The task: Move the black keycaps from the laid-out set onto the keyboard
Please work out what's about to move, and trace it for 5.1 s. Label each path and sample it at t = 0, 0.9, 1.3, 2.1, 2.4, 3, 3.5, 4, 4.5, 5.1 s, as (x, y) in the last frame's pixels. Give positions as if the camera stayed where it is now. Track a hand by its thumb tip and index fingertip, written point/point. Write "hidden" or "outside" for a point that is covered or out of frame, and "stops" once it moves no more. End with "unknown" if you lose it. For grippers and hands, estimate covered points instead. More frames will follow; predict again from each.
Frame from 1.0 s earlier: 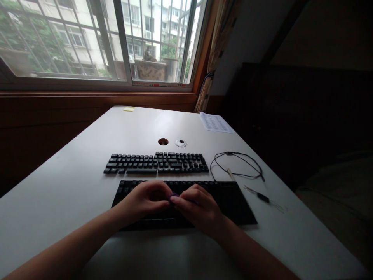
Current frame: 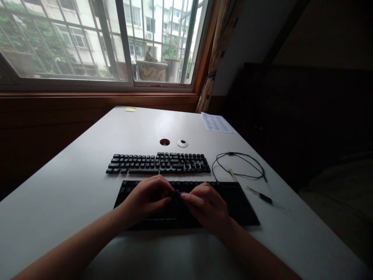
purple cleaning cloth: (183, 195) (179, 198) (180, 199) (202, 194) (211, 190) (211, 183) stops
black keycap: (174, 194) (175, 199) (176, 201) (163, 178) (162, 178) (164, 185) (173, 191) (170, 192) stops
left hand: (169, 200)/(171, 195) (174, 203)/(171, 198) (175, 207)/(175, 199) (163, 182)/(164, 178) (162, 183)/(162, 176) (166, 191)/(161, 182) (171, 198)/(172, 191) (171, 200)/(169, 188) (167, 191)/(166, 184) (169, 195)/(164, 190)
right hand: (189, 201)/(183, 195) (183, 205)/(178, 197) (182, 206)/(180, 200) (204, 179)/(203, 178) (225, 167)/(224, 165) (204, 183)/(199, 179) (184, 197)/(182, 195) stops

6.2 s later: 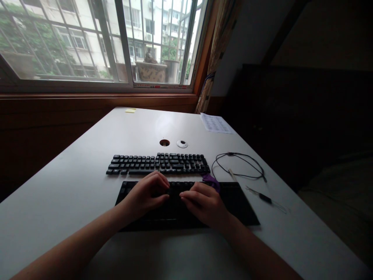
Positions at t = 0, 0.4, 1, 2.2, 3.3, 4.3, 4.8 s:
right hand: (186, 198)/(181, 196) (181, 200)/(178, 195) (179, 200)/(175, 193) (179, 193)/(178, 189) (179, 192)/(179, 189) (179, 194)/(177, 187) (180, 197)/(173, 192)

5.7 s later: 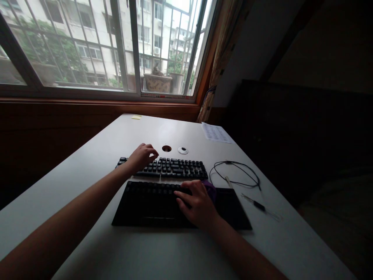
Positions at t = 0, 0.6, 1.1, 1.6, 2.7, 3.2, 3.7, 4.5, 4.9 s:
purple cleaning cloth: (209, 190) (209, 190) (209, 190) (203, 195) (186, 193) (178, 190) (179, 192) stops
black keycap: (161, 159) (161, 159) (160, 157) (163, 155) (178, 192) (175, 190) (175, 193) (176, 195) (175, 187)
left hand: (157, 156)/(158, 157) (161, 159)/(161, 158) (160, 159)/(160, 158) (163, 156)/(162, 155) (176, 198)/(176, 192) (175, 195)/(174, 191) (174, 199)/(174, 194) (176, 200)/(174, 195) (176, 191)/(172, 187)
right hand: (179, 199)/(174, 193) (180, 198)/(174, 193) (179, 197)/(174, 192) (202, 180)/(199, 178) (193, 191)/(192, 192) (183, 199)/(177, 190) (181, 201)/(177, 198) (183, 200)/(178, 199) (190, 194)/(185, 191)

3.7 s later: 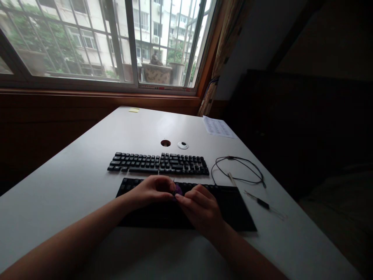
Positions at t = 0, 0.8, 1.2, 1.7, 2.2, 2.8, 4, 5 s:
purple cleaning cloth: (178, 190) (179, 191) (180, 188) (182, 189) (178, 190) (178, 190) (182, 188) (198, 191)
black keycap: (174, 193) (175, 194) (173, 186) (175, 189) (175, 191) (175, 191) (177, 191) (176, 182)
left hand: (173, 198)/(172, 193) (175, 200)/(173, 194) (175, 190)/(170, 185) (175, 197)/(175, 188) (176, 195)/(175, 189) (175, 196)/(178, 178) (174, 195)/(177, 189) (174, 187)/(177, 180)
right hand: (180, 200)/(175, 197) (183, 200)/(177, 199) (190, 193)/(185, 190) (188, 191)/(186, 187) (182, 197)/(175, 190) (183, 195)/(176, 190) (188, 193)/(183, 191) (204, 182)/(204, 180)

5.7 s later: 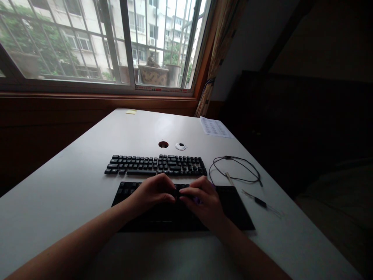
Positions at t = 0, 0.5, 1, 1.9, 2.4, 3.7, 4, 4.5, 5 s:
purple cleaning cloth: (198, 198) (198, 198) (202, 198) (187, 191) (179, 188) (185, 192) stops
black keycap: (177, 194) (177, 195) (173, 187) (177, 189) (177, 192) (180, 199) (179, 198) (180, 198) (179, 194)
left hand: (175, 201)/(172, 190) (176, 202)/(174, 192) (172, 193)/(173, 187) (175, 196)/(174, 189) (177, 197)/(175, 191) (178, 204)/(176, 195) (179, 204)/(176, 195) (179, 205)/(177, 196) (178, 200)/(176, 192)
right hand: (184, 197)/(182, 191) (182, 197)/(181, 192) (203, 184)/(206, 186) (194, 187)/(190, 183) (185, 196)/(179, 191) (191, 197)/(188, 193) (185, 200)/(180, 197) (188, 200)/(184, 198) (184, 196)/(185, 194)

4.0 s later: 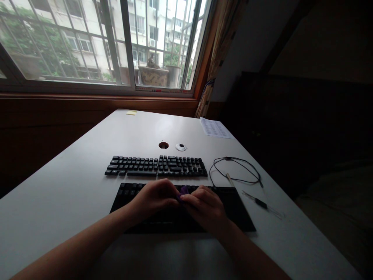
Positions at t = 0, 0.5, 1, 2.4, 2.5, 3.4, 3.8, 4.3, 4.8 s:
black keycap: (179, 199) (180, 199) (179, 196) (178, 194) stops
left hand: (179, 205)/(177, 196) (180, 206)/(177, 197) (178, 201)/(176, 193) (175, 198)/(176, 193) stops
right hand: (185, 202)/(180, 199) (189, 202)/(184, 200) (184, 197)/(185, 195) (184, 194)/(183, 193) (182, 195)/(182, 193) (185, 190)/(183, 190) (181, 193)/(181, 192) (181, 196)/(183, 197) (186, 190)/(186, 192)

